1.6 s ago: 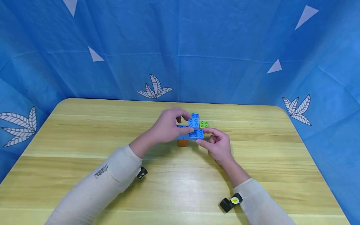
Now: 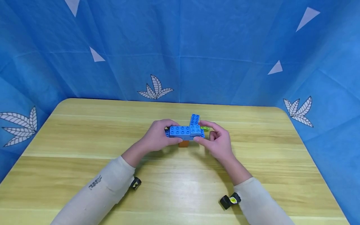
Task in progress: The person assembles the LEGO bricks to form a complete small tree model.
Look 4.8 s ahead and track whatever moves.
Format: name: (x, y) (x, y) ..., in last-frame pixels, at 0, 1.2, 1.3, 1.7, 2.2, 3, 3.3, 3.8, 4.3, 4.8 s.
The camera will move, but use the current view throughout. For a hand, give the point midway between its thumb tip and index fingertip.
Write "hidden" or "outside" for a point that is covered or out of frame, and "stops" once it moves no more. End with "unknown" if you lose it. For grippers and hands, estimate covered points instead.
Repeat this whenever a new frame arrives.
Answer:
long blue eight-stud brick: (195, 119) (195, 119) (195, 119) (195, 119) (195, 119) (194, 116) (193, 116) (196, 112) (193, 115) (188, 124)
right hand: (198, 130) (195, 132) (195, 132) (195, 132) (202, 120) (197, 118) (196, 120) (201, 115) (201, 118) (196, 126)

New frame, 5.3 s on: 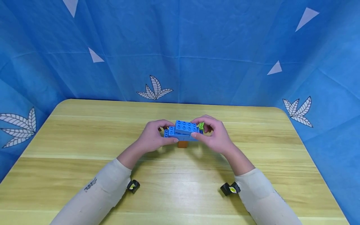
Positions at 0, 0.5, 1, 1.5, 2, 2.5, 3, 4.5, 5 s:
right hand: (193, 128) (192, 128) (191, 129) (191, 129) (191, 129) (191, 129) (191, 129) (205, 126) (204, 121)

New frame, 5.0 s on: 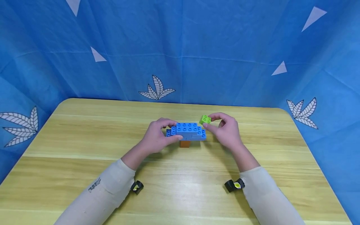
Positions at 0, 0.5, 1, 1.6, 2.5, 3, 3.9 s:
small light blue square brick: (200, 131) (200, 131) (200, 131) (200, 131) (200, 131) (200, 130) (195, 123)
long blue eight-stud brick: (187, 129) (187, 129) (187, 129) (187, 129) (187, 129) (187, 133) (185, 117)
lime green square brick: (205, 120) (198, 118) (188, 124) (187, 125) (188, 124) (188, 125) (186, 111)
blue brick tree model with orange trunk: (186, 137) (185, 137) (185, 137) (185, 137) (186, 137) (186, 137) (185, 128)
left hand: (181, 130) (182, 130) (182, 130) (182, 130) (181, 128) (172, 134) (171, 126)
right hand: (207, 121) (200, 120) (189, 124) (187, 125) (192, 125) (203, 133) (202, 128)

